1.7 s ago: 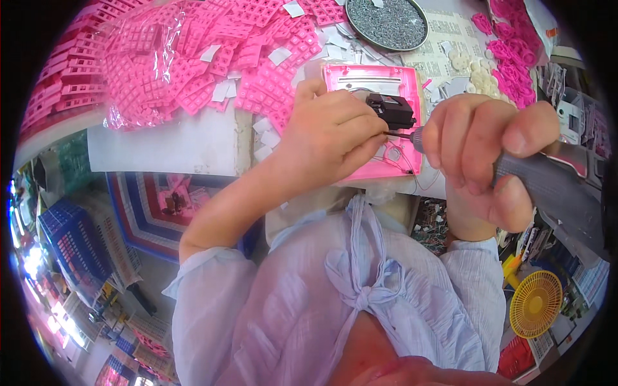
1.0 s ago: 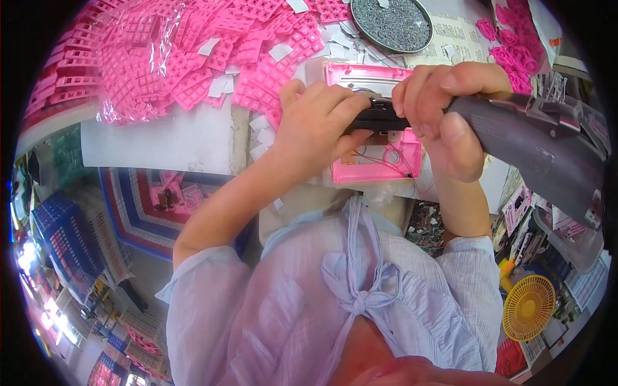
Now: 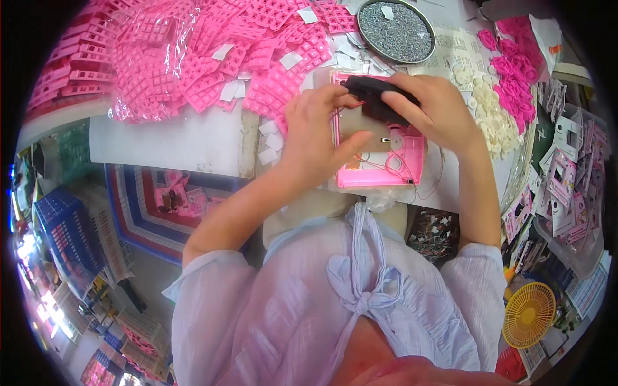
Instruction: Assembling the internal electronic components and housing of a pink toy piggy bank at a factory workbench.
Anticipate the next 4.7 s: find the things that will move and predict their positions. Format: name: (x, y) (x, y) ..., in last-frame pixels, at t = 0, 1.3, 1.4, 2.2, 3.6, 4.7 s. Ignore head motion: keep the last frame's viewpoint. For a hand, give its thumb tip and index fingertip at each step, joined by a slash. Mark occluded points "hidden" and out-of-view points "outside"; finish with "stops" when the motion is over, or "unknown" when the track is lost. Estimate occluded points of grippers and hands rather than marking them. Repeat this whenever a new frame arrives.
gray electric screwdriver: hidden (512, 56) (516, 44) (552, 121) hidden (538, 68)
magenta round knob: hidden hidden hidden hidden (460, 95) (397, 142)
left hand: (363, 136)/(347, 90) (404, 27)/(402, 19) (413, 28)/(411, 18) (403, 102)/(403, 96) (309, 174)/(318, 136) outside
right hand: (386, 106)/(390, 89) (525, 42)/outside (534, 35)/outside (531, 114)/(527, 66) (461, 110)/(463, 88) (415, 142)/(417, 119)

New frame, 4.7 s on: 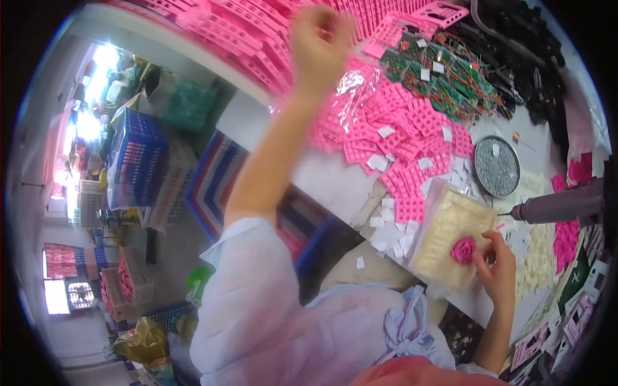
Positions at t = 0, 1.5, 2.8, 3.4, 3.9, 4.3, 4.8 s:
pink piggy bank front frame: hidden (465, 227) (468, 217) (468, 210) (473, 215) (469, 214) (462, 223)
Hello Kitty printed faceplate: hidden hidden (479, 234) (475, 220) (464, 218) (460, 217) (459, 233)
left hand: (355, 40)/(353, 35) (436, 237)/(444, 192) (443, 221)/(456, 218) (455, 236)/(462, 182) (450, 236)/(457, 165) (449, 240)/(450, 168) (439, 191)/(430, 155)
right hand: (476, 256)/(483, 238) (481, 273)/(499, 240) (501, 246)/(533, 224) (475, 239)/(489, 213) (481, 251)/(497, 212) (467, 254)/(489, 216) (468, 267)/(488, 218)

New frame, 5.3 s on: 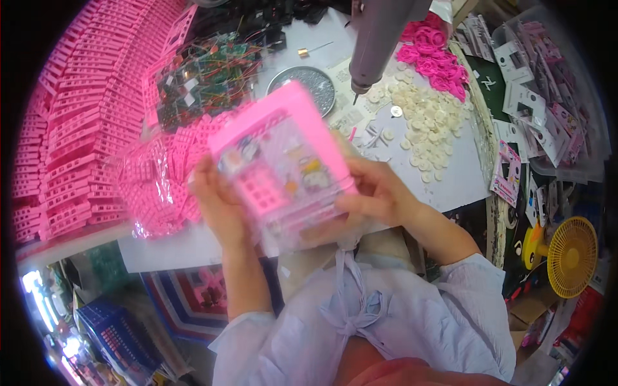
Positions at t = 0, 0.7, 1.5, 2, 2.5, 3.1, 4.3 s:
pink piggy bank front frame: (285, 166) (296, 172) (317, 188) stops
Hello Kitty printed faceplate: (280, 179) (295, 178) hidden hidden hidden hidden hidden
left hand: (206, 177)/(213, 158) (232, 164)/(247, 152) (294, 242)/(300, 220) (350, 344)/(369, 319) outside/(373, 385) (305, 265)/(315, 240) (314, 173)/(313, 167)
right hand: (336, 206)/(318, 179) (347, 208)/(331, 175) (345, 174)/(318, 148) (350, 177)/(328, 153) (350, 184)/(329, 155) (422, 49)/(423, 44) (372, 114)/(367, 107)

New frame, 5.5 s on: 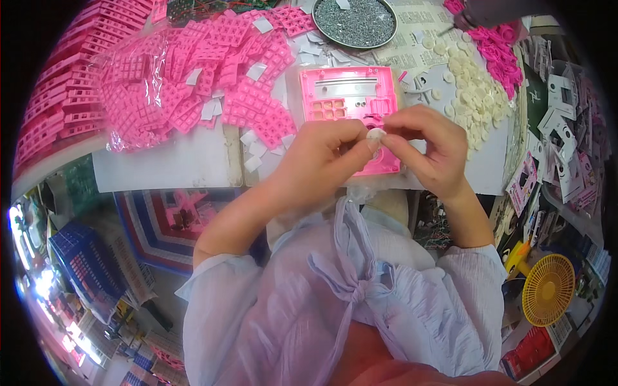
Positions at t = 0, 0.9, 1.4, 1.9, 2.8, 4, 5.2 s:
gray electric screwdriver: (497, 12) (497, 12) (497, 12) (524, 92) (485, 127) outside outside
left hand: (372, 144)/(365, 155) (350, 160)/(357, 138) (362, 18)/(353, 18) (376, 128)/(373, 123) (366, 153)/(364, 141) (322, 176)/(318, 154) outside
right hand: (385, 142)/(385, 130) (378, 124)/(377, 107) unknown

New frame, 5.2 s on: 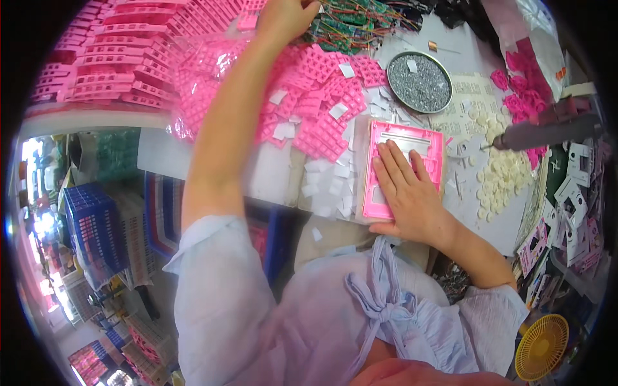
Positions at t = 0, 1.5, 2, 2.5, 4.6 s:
brown circuit board with wires: hidden (372, 155) (389, 166) (356, 157) (344, 182)
left hand: (309, 3)/(307, 5) (359, 162)/(360, 128) (341, 170)/(327, 145) (346, 162)/(356, 139) (343, 192)/(361, 170)
right hand: (376, 226)/(381, 159) (400, 140)/(393, 136) (406, 164)/(407, 164) (429, 163)/(427, 166) (422, 217)/(417, 212)

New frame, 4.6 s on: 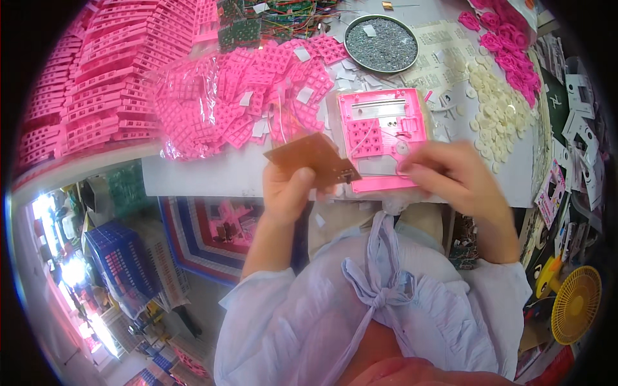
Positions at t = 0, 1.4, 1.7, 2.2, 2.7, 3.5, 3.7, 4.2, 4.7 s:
gray electric screwdriver: (523, 38) (523, 38) (523, 38) (523, 38) (523, 38) (473, 7) (476, 11) (521, 143) (496, 133)
brown circuit board with wires: (312, 161) (370, 137) (364, 136) (366, 132) stops
left hand: (311, 172)/(331, 145) (349, 221)/(355, 180) (357, 182)/(359, 156) (368, 183)/(370, 154) (376, 61)/(375, 56) (378, 32)/(367, 33) (383, 56)/(380, 53) (391, 161)/(392, 155) (392, 160)/(392, 152)
right hand: (409, 180)/(405, 175) (377, 132)/(369, 116) (374, 126)/(368, 108) (384, 164)/(376, 129) (387, 166)/(378, 138) outside (437, 11)/outside (532, 205)/(496, 29) (496, 158)/(446, 22)

